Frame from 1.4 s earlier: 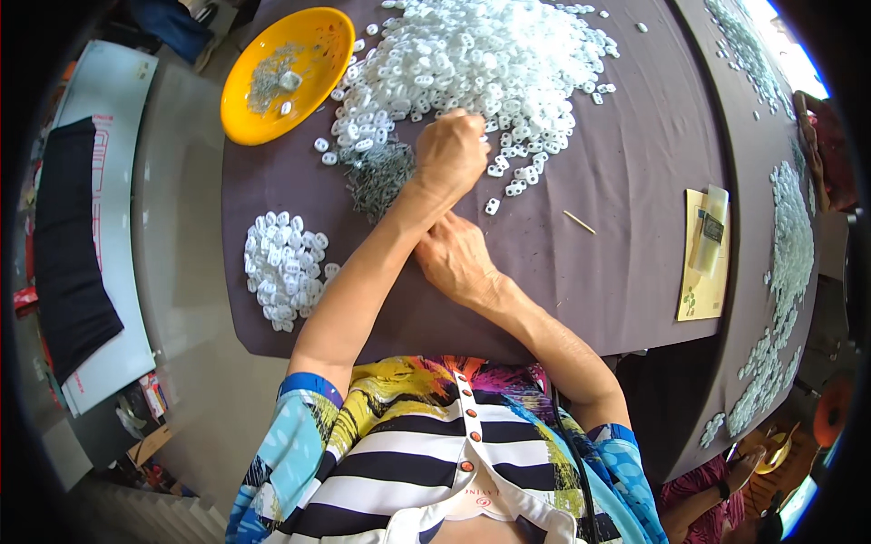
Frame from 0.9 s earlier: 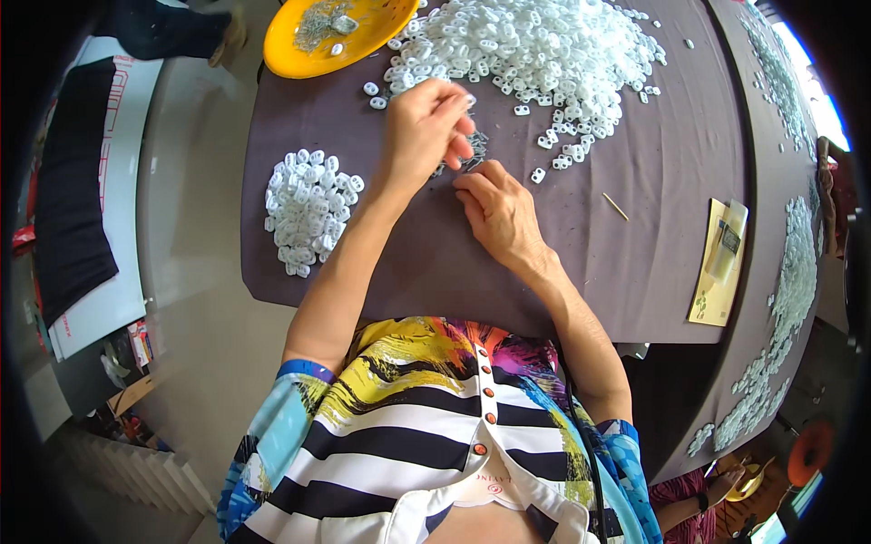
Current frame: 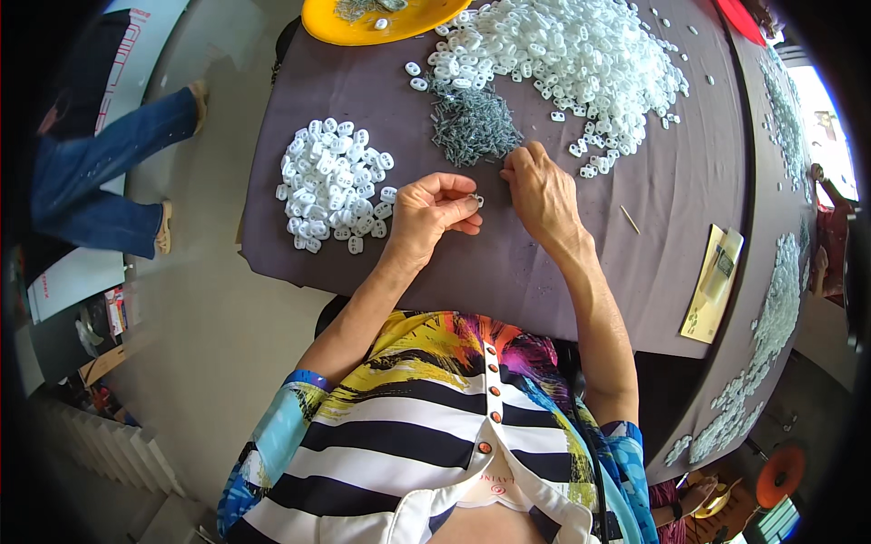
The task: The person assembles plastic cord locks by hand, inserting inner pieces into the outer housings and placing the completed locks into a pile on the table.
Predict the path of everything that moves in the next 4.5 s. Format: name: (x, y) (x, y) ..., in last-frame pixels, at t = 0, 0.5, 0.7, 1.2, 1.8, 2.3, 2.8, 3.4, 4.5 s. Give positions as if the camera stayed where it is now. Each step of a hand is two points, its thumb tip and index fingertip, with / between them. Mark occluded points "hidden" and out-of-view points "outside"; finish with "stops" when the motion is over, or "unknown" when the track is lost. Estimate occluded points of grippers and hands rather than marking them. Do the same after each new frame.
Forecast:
small white inner lock piece: (478, 201) (485, 201) (492, 204) (491, 207) (498, 204) stops
left hand: (474, 197)/(474, 187) (481, 196)/(486, 187) (488, 198)/(493, 189) (490, 199)/(494, 187) (499, 196)/(500, 183) (498, 192)/(501, 180) (500, 190)/(502, 184) (503, 194)/(503, 192) (503, 194)/(504, 194)
right hand: (513, 170)/(518, 167) (521, 189)/(513, 182) (512, 200)/(502, 191) (506, 199)/(501, 189) (510, 198)/(507, 186) (508, 193)/(507, 184) (517, 190)/(516, 178) (517, 197)/(517, 179) (516, 199)/(518, 183)

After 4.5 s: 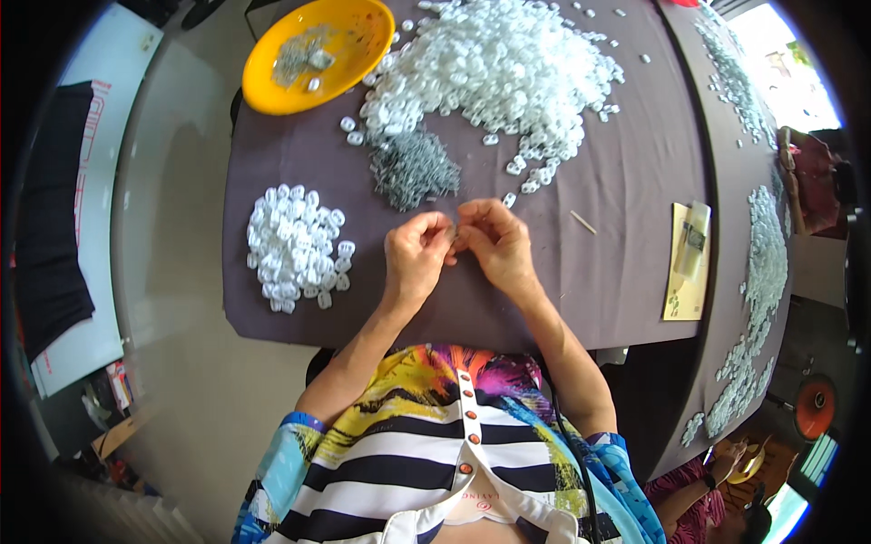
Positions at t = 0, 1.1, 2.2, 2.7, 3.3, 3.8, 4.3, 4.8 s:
small white inner lock piece: (452, 234) (465, 230) (459, 230) (471, 237) (480, 243) stops
small gray spring clip: (455, 227) (469, 224) (462, 222) (474, 232) stops
left hand: (454, 226)/(455, 226) (461, 227)/(463, 223) (454, 226)/(457, 224) (465, 230)/(469, 226) (473, 239)/(478, 234) (470, 238)/(473, 233) stops
right hand: (466, 228)/(465, 213) (518, 112)/(516, 102) (527, 118)/(529, 111) (489, 230)/(479, 219) (485, 237)/(478, 217) (500, 230)/(493, 215) (496, 230)/(490, 217) (489, 233)/(483, 223)

